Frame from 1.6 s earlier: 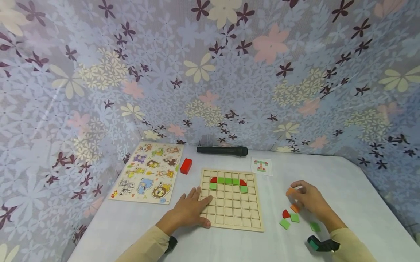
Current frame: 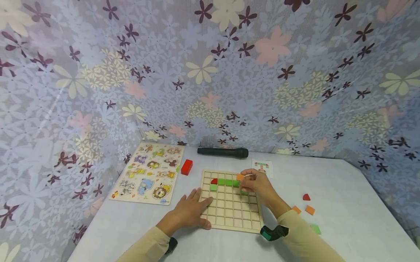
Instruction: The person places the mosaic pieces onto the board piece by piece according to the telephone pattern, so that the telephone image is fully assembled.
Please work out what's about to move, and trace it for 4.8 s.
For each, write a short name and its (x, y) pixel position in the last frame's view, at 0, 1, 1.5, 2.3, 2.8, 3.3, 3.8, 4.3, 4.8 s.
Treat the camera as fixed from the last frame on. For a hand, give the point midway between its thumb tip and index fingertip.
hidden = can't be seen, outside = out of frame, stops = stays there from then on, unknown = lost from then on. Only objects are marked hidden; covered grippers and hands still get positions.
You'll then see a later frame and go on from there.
orange square tile: (240, 177) (229, 188) stops
orange square tile: (310, 210) (310, 210) (310, 210) (310, 210) (309, 211) (308, 211) (311, 205) (300, 190) (269, 181)
right hand: (245, 177) (236, 186) (278, 178) (312, 203) (311, 208) (311, 209) (315, 205) (303, 189) (274, 180)

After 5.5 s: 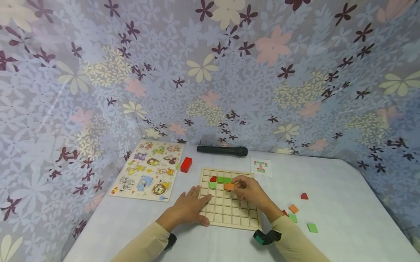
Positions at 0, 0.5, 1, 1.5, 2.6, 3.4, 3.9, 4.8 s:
orange square tile: (293, 209) (293, 209) (293, 209) (293, 209) (293, 209) (294, 205) (294, 204) (298, 200)
right hand: (236, 186) (233, 192) (235, 190) (264, 180) (301, 196) (296, 201) (296, 203) (300, 200)

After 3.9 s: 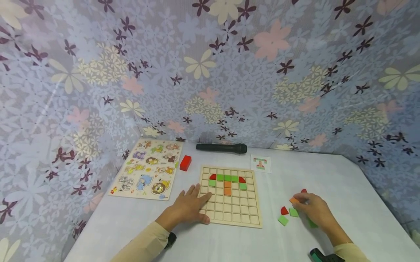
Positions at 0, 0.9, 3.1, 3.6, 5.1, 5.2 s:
orange square tile: (294, 201) (298, 197) (228, 199) stops
right hand: (297, 199) (300, 196) (234, 199) (262, 184) (307, 190) (307, 190)

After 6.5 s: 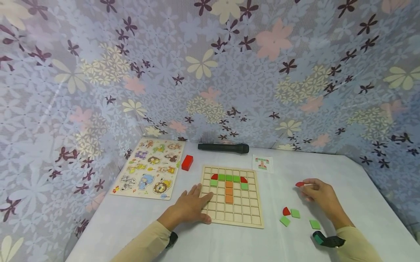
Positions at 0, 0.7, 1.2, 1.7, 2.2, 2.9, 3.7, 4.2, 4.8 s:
red quarter-circle tile: (299, 184) (264, 177) (230, 185) (221, 197) stops
right hand: (304, 183) (269, 176) (236, 183) (226, 196) (227, 198) (233, 193) (295, 200) (289, 209) (287, 210)

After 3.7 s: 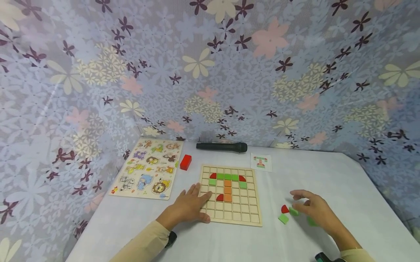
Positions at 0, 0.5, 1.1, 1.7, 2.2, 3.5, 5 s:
red quarter-circle tile: (284, 209) (284, 209) (284, 208) (290, 199) (288, 185) (235, 197) (235, 199)
right hand: (293, 198) (288, 207) (285, 208) (290, 194) (289, 182) (239, 198) (266, 199)

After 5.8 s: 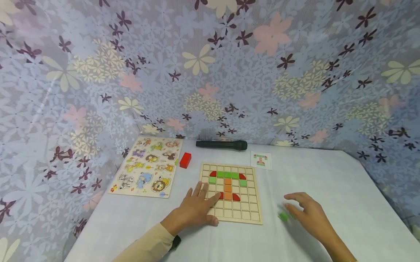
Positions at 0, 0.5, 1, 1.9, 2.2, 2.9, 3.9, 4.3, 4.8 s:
green square tile: (313, 219) (313, 219) (312, 218) (310, 205) (291, 190) (234, 190) (219, 204) stops
left hand: (223, 207) (211, 205) stops
right hand: (288, 199) (310, 206) (310, 213) (313, 202) (295, 189) (239, 189) (227, 204) stops

